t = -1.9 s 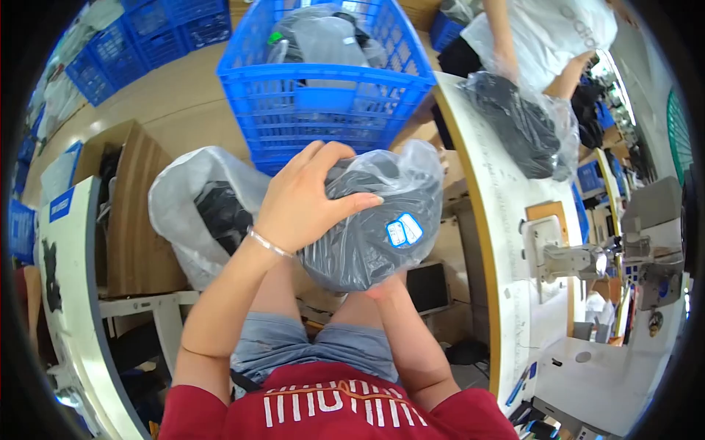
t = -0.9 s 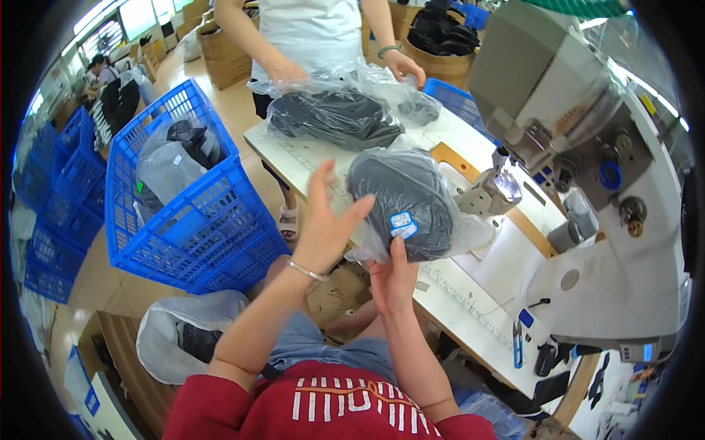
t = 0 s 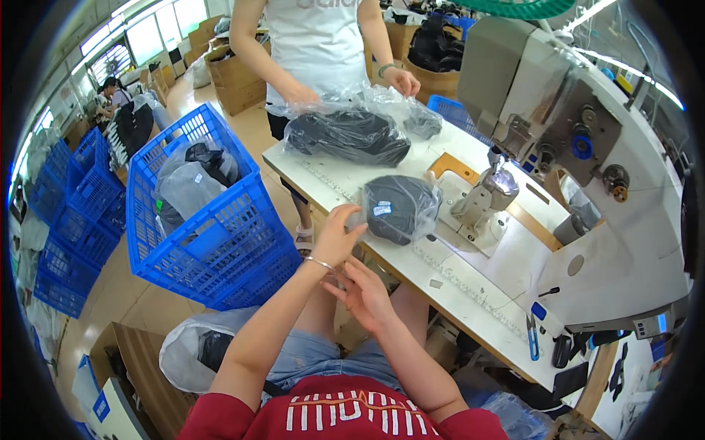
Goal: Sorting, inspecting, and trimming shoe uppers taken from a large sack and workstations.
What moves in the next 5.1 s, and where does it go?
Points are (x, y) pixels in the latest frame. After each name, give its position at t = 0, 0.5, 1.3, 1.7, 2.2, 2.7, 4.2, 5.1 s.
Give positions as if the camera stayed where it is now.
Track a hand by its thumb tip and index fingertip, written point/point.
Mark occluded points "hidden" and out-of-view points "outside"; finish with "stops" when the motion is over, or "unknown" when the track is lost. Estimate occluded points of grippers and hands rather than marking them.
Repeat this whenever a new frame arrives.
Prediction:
clear bag of dark rounded pieces with blue labels: (399, 209) (401, 205) (402, 209) (400, 208) (397, 206) (388, 201) (383, 192) (378, 190)
left hand: (364, 227)/(358, 209) (381, 253)/(384, 227) (361, 243)/(360, 222) (359, 236)/(359, 219) (361, 232)/(361, 219) (365, 235)/(366, 221) (359, 213)/(356, 204) (355, 215)/(355, 205)
right hand: (350, 261)/(339, 248) (396, 249)/(399, 220) (393, 259)/(399, 229) (391, 258)/(397, 228) (401, 257)/(404, 229) (375, 246)/(369, 223) (378, 219)/(379, 214) (364, 223)/(365, 213)

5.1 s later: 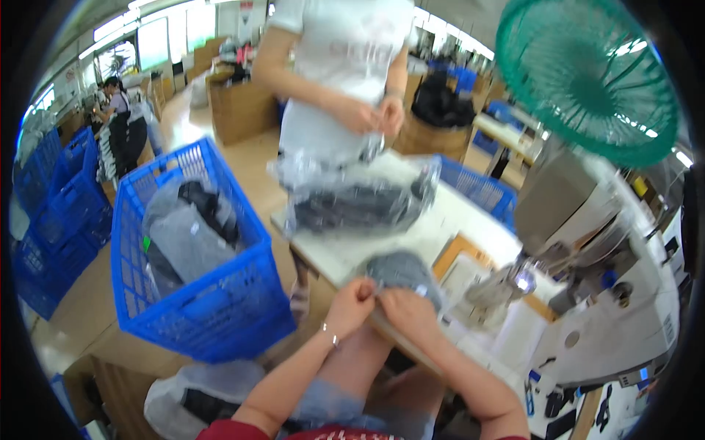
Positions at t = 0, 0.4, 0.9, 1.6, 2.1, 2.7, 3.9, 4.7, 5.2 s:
left hand: (368, 298)/(369, 288) (374, 296)/(372, 286) (380, 294)/(381, 293) (364, 311)/(380, 291) (393, 311)/(405, 292) (366, 301)/(373, 287) (396, 303)/(400, 282) outside outside
right hand: (383, 311)/(386, 302) (391, 299)/(390, 296) (390, 301)/(391, 295) (374, 326)/(373, 310) (373, 338)/(373, 324) (373, 337)/(371, 322) (382, 330)/(380, 321) (402, 296)/(404, 265) (367, 386)/(352, 374)

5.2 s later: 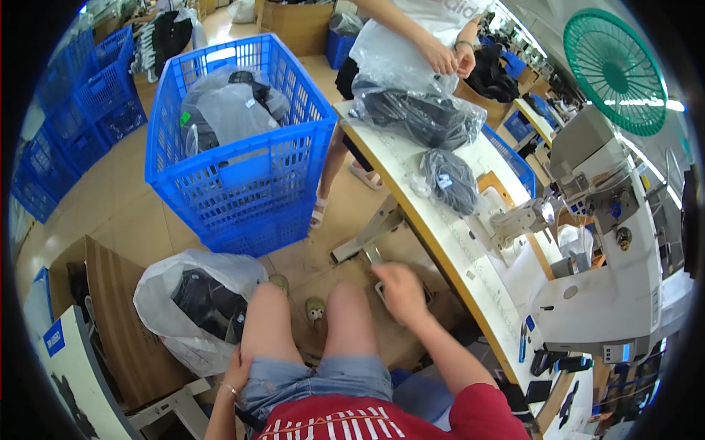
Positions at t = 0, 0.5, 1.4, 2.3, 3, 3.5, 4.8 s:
large white woven sack: (198, 308) (198, 308) (198, 308) (214, 309) (175, 325) (171, 318) (188, 337)
left hand: (252, 356)/(238, 346) (274, 343)/(249, 323) (269, 348)/(246, 328) (216, 354)/(214, 343) (154, 382)/(155, 384) (189, 347)/(185, 335) (233, 352)/(230, 347)
right hand: (388, 284)/(378, 268) (327, 360)/(328, 357) unknown

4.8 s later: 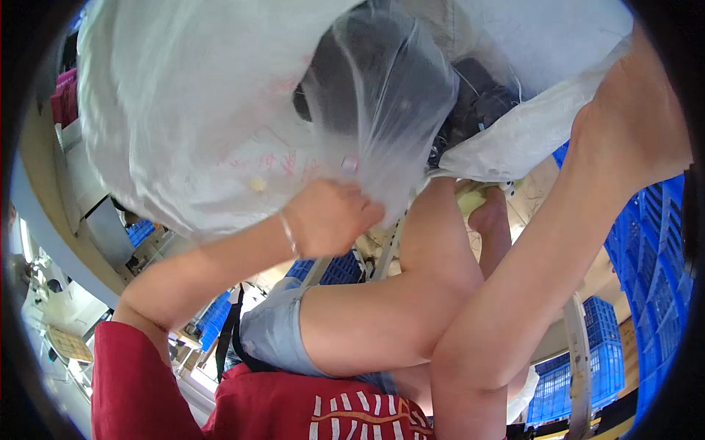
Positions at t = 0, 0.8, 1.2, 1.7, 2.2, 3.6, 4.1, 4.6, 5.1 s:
large white woven sack: (319, 115) (336, 111) (353, 113) (351, 87) (314, 119) (266, 369) (266, 369) (266, 369) (358, 110)
large clear bag of black shoe uppers: (377, 93) (400, 53) (443, 37) (443, 37) (443, 37) hidden hidden hidden hidden
knotted clear bag of dark pieces with blue labels: hidden hidden (351, 30) (352, 30) (378, 65) (367, 439) outside (373, 425) (355, 55)
left hand: (354, 227)/(361, 213) (523, 15)/(517, 15) (327, 24)/(320, 22) (325, 35)/(319, 24) (381, 160)/(380, 152) (263, 376)/(282, 392) (283, 421)/(302, 438) (322, 340)/(360, 338) (326, 17)/(323, 5)

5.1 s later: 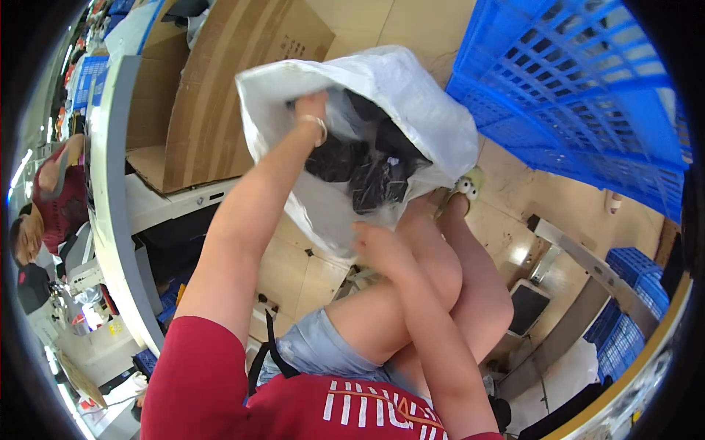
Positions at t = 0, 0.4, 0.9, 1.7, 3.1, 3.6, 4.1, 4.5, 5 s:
large white woven sack: (358, 143) (356, 146) (350, 178) (371, 159) (348, 149) (364, 131) (373, 128) (361, 121) (367, 154)
knotted clear bag of dark pieces with blue labels: (350, 112) (365, 95) hidden hidden hidden hidden hidden hidden hidden
clear bag of black pieces with a blue label: (334, 159) (334, 159) (334, 159) (334, 159) (333, 115) (367, 130) stops
small knotted clear bag of dark parts: hidden hidden hidden hidden hidden hidden hidden (386, 164) (447, 306)
left hand: (329, 99)/(325, 93) (327, 203)/(327, 195) (391, 199)/(373, 198) (349, 101)/(348, 100) (280, 97)/(284, 91) (371, 171)/(368, 169) (381, 179)/(371, 177) (353, 170)/(359, 167) (360, 304)/(400, 226)
right hand: (360, 241)/(360, 224) (386, 204)/(388, 183) (443, 154)/(461, 123) (491, 118)/(490, 114) (458, 123)/(450, 129) (469, 142)/(461, 144) (478, 156)/(471, 162) (457, 164)/(461, 150) (466, 331)/(456, 321)

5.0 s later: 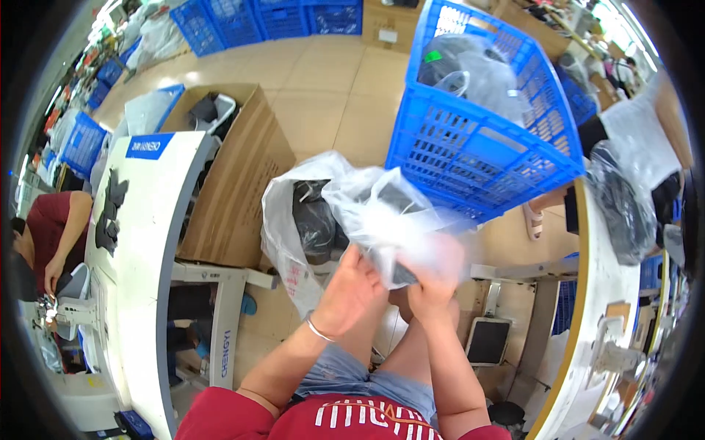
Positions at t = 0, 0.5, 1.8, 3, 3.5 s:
small knotted clear bag of dark parts: (391, 225) (506, 321) (488, 319) (314, 247) (314, 247)
left hand: (357, 253)/(362, 228) (469, 339)/(464, 307) (458, 347)/(446, 308) (389, 296)/(390, 294) (381, 296)/(383, 294)
right hand: (412, 267)/(402, 252) (477, 340)/(497, 306) (495, 320)/(482, 304) (444, 255)/(443, 251) (398, 228)/(414, 232)

